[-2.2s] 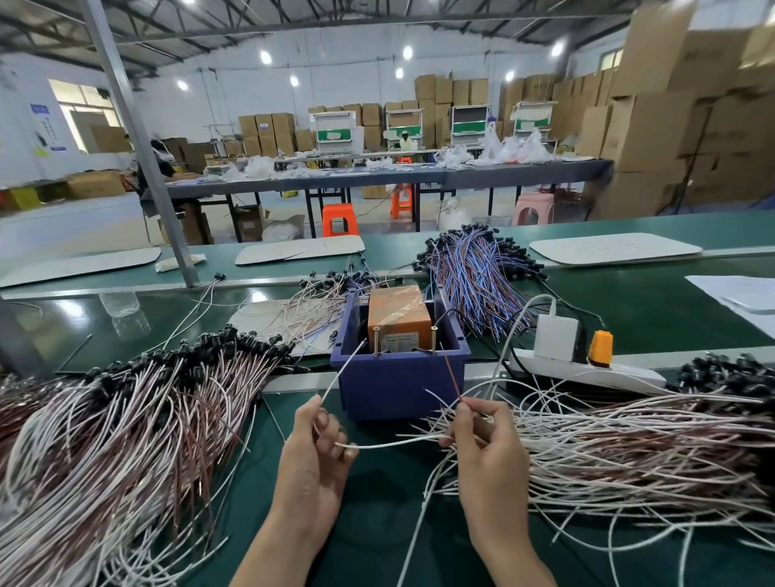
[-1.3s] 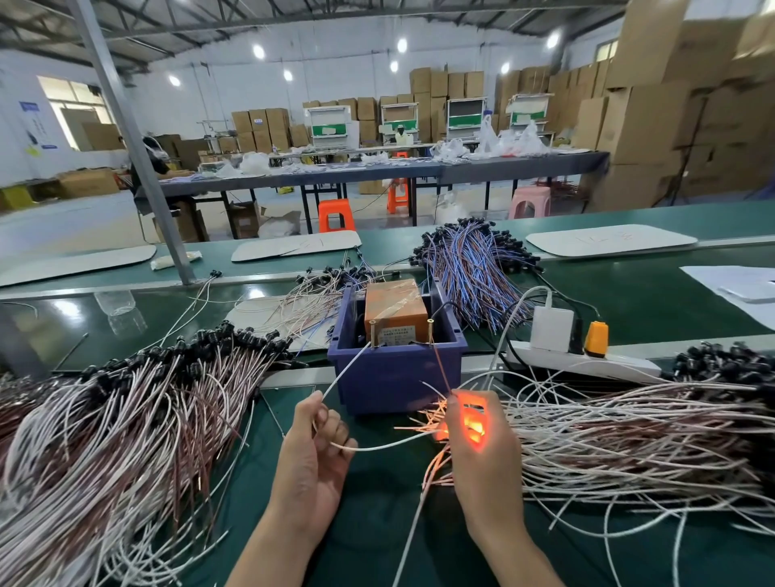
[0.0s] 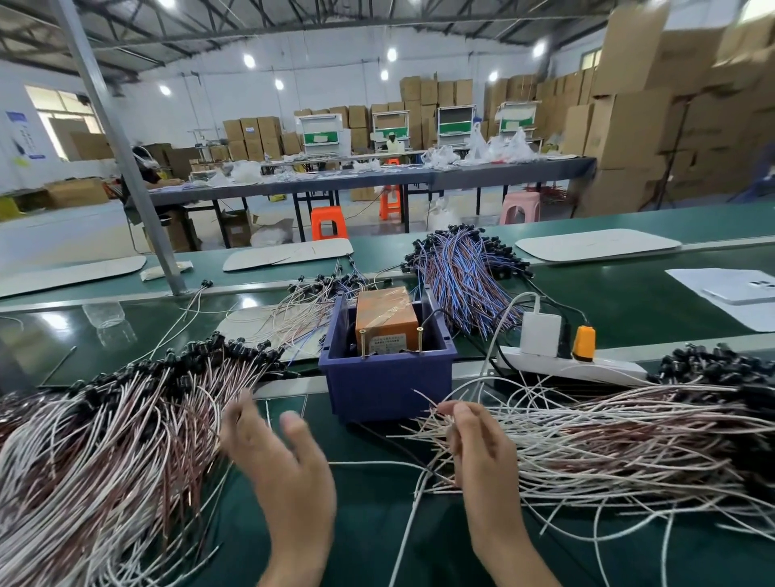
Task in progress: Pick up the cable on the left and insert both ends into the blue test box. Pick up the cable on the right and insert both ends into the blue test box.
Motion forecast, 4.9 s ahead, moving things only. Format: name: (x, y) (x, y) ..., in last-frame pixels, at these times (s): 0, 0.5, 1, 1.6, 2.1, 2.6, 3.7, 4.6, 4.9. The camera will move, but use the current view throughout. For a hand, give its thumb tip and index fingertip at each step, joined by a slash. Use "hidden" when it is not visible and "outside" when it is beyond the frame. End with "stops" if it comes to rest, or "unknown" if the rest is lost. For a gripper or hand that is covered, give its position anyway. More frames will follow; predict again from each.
white and brown cable with black lamp: (394, 462) (462, 473) (573, 393) hidden hidden hidden hidden hidden hidden
white and brown cable with black lamp: hidden hidden hidden hidden hidden (163, 366) (390, 444) (370, 406) (364, 438)
left hand: (287, 415)/(249, 386) (450, 478)/(450, 477) (540, 400)/(531, 406) (407, 366)/(396, 393) (165, 371)/(152, 376) (195, 330)/(191, 329) (385, 444)/(388, 440) (306, 405)/(342, 400) (286, 410)/(288, 422)
right hand: (456, 406)/(434, 417) (536, 385)/(522, 388) (735, 320)/(716, 301) (460, 414)/(452, 367) (401, 437)/(383, 410) (400, 438)/(382, 422) (440, 401)/(424, 422) (403, 428)/(397, 419) (395, 438)/(389, 428)

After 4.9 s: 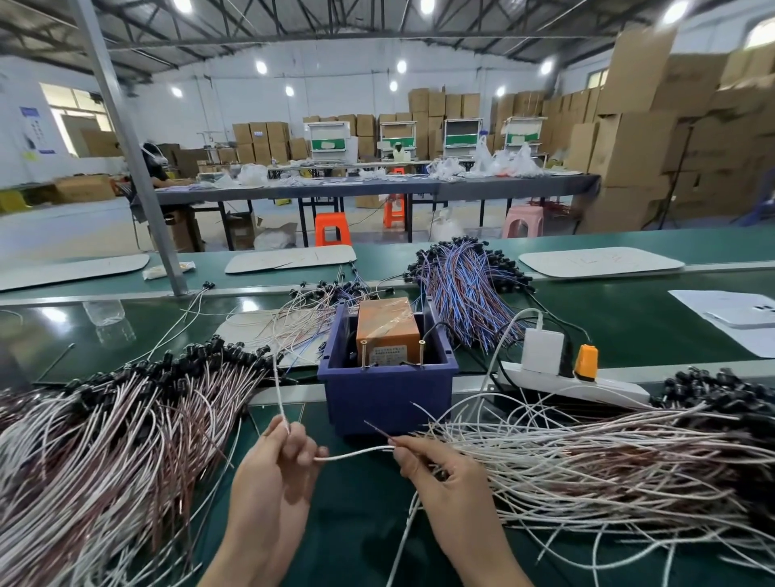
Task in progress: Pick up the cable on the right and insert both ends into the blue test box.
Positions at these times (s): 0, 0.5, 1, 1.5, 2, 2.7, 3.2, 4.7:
white and brown cable with black lamp: (361, 451) (390, 471) (387, 455) (387, 464) (388, 468) (393, 479) stops
left hand: (282, 419)/(285, 432) (330, 422)/(337, 464) (318, 402)/(328, 442) (325, 405)/(327, 447) (330, 407)/(331, 447) (351, 408)/(349, 452) (355, 414)/(353, 456) (342, 412)/(342, 453)
right hand: (393, 453)/(387, 443) (449, 419)/(451, 392) (440, 399)/(440, 406) (436, 404)/(433, 412) (431, 406)/(431, 416) stops

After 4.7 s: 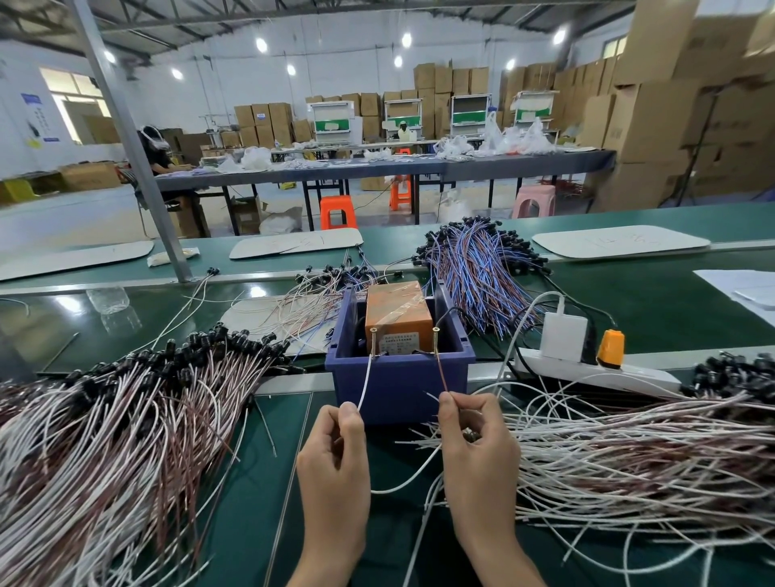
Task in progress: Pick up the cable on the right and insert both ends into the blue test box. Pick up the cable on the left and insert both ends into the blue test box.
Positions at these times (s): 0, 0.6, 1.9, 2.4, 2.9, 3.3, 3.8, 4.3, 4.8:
white and brown cable with black lamp: (407, 482) (408, 483) (476, 474) (319, 257) hidden hidden hidden hidden hidden
left hand: (351, 405)/(353, 448) (353, 407)/(352, 448) (468, 483)/(475, 475) (244, 249)/(261, 256) (279, 229)/(262, 234) (213, 345)/(194, 358) (160, 360)/(130, 361) (159, 381)/(154, 373) (364, 367)/(370, 346)
right hand: (444, 398)/(444, 406) (445, 400)/(443, 407) (574, 336)/(577, 385) (515, 262)/(491, 246) (464, 284)/(444, 278) (438, 318)/(418, 304) (409, 440)/(395, 429) (406, 443)/(392, 431) (437, 419)/(415, 415)

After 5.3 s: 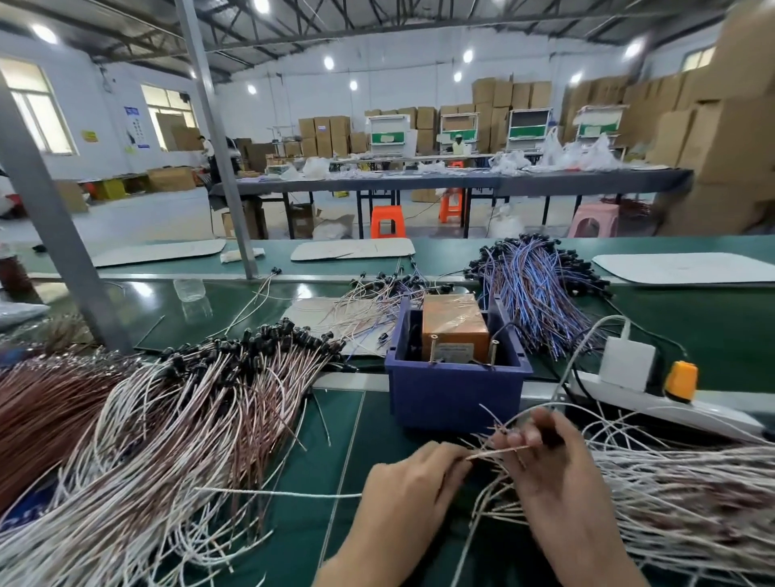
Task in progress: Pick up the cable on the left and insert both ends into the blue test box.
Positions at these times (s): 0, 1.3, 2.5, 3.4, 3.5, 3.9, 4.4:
white and brown cable with black lamp: (466, 458) (401, 456) (441, 445) (442, 455) stops
left hand: (472, 461)/(472, 452) (333, 403)/(341, 410) (391, 379)/(391, 406) (403, 383)/(400, 409) (403, 384)/(399, 410) (408, 387)/(398, 411) (397, 384)/(394, 409)
right hand: (548, 410)/(531, 416) (449, 449)/(429, 450) (510, 397)/(507, 398) (505, 397)/(502, 396) (505, 396)/(502, 395) (499, 399)/(496, 399) (498, 400)/(495, 399)

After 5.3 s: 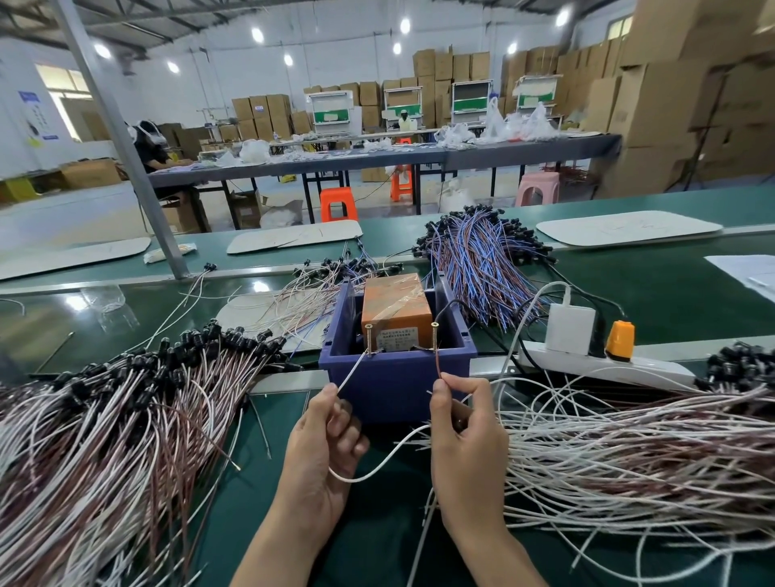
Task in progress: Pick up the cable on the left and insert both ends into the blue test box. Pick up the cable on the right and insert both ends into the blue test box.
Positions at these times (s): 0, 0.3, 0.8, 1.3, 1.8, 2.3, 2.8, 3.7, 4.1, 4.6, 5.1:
white and brown cable with black lamp: (386, 459) (387, 460) (386, 461) (385, 463) (386, 462) (388, 461) (385, 464) (370, 473) (386, 429) (307, 140) hidden
left hand: (338, 384)/(334, 412) (338, 382)/(336, 411) (340, 384)/(334, 412) (339, 383)/(334, 411) (338, 382)/(333, 411) (340, 384)/(334, 410) (335, 382)/(329, 414) (478, 500)/(477, 475) (366, 427)/(372, 424) (292, 179)/(264, 177) (230, 322)/(212, 319)
right hand: (439, 388)/(437, 388) (437, 387)/(435, 388) (438, 387)/(436, 388) (435, 388)/(431, 393) (436, 389)/(432, 392) (441, 387)/(437, 387) (442, 388)/(439, 390) (532, 403)/(543, 454) (551, 380)/(542, 411) (443, 396)/(422, 413) (412, 422)/(397, 438)

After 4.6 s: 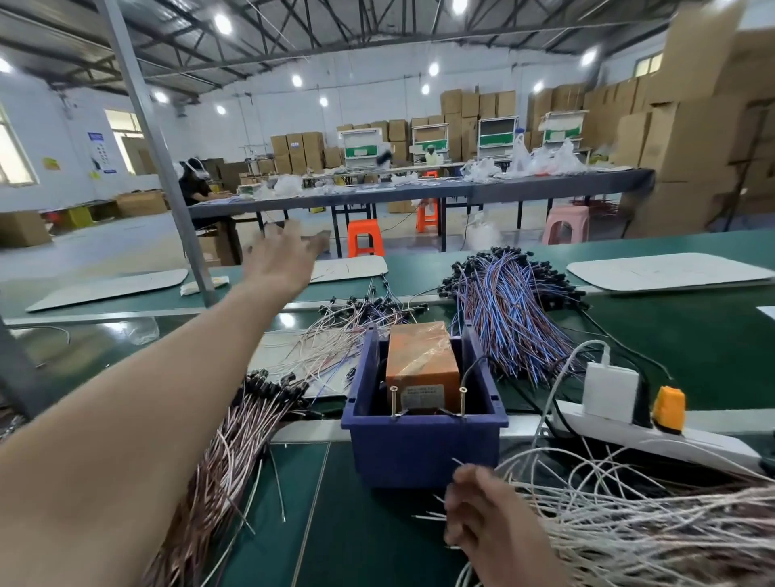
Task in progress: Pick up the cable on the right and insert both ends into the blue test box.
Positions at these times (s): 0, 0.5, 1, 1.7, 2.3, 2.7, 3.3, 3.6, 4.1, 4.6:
white and brown cable with black lamp: hidden hidden hidden (236, 412) (439, 531) (417, 519) (375, 471) (387, 527) (415, 531) (406, 517)
left hand: (323, 231)/(296, 228) (256, 369)/(238, 363) (299, 429)/(288, 421) (254, 379)/(255, 366) (454, 543)/(456, 534) (418, 521)/(417, 505) (353, 476)/(388, 497) (294, 464)/(304, 497) (331, 464)/(328, 514) (328, 459)/(337, 505)
right hand: (470, 466)/(448, 486) (437, 493)/(420, 512) (427, 507)/(409, 529) (428, 503)/(410, 515) (521, 464)/(520, 530) (430, 509)/(409, 501) (447, 504)/(426, 500) (437, 514)/(417, 507) (484, 480)/(469, 459) (472, 457)/(473, 466)

